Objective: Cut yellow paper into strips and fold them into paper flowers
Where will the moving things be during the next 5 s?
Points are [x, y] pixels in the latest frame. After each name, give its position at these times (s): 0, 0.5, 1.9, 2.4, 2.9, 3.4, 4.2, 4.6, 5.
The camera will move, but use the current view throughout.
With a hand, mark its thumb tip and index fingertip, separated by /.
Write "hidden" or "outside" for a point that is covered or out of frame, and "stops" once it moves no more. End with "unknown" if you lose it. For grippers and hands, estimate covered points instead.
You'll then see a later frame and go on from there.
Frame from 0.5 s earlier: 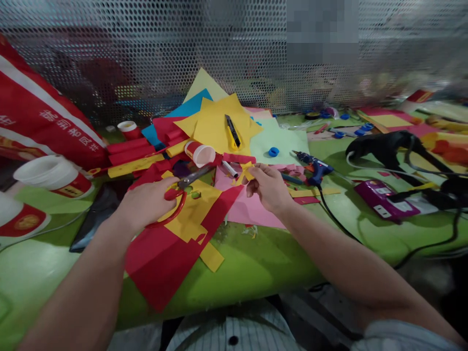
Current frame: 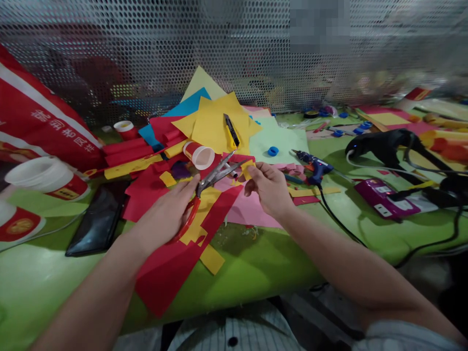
yellow-handled scissors: [200, 187] [206, 193] [209, 192] [209, 192] [201, 182] [176, 202] stops
small folded yellow paper strip: [248, 170] [247, 176] [247, 178] [243, 178] [243, 175] [227, 196] [221, 203] stops
left hand: [187, 204]/[199, 178] [195, 206]/[209, 183] [194, 203]/[209, 178] [193, 203]/[211, 179] [191, 196]/[199, 175] [215, 200]/[217, 183] [219, 203]/[219, 194] [220, 200]/[216, 192] [222, 204]/[215, 194]
right hand: [247, 167]/[247, 174] [235, 181]/[238, 188] [238, 180]/[241, 189] [238, 179]/[240, 188] [243, 171]/[241, 175] [225, 195]/[224, 189] [221, 201]/[220, 192] [223, 210]/[216, 195] [225, 205]/[220, 207]

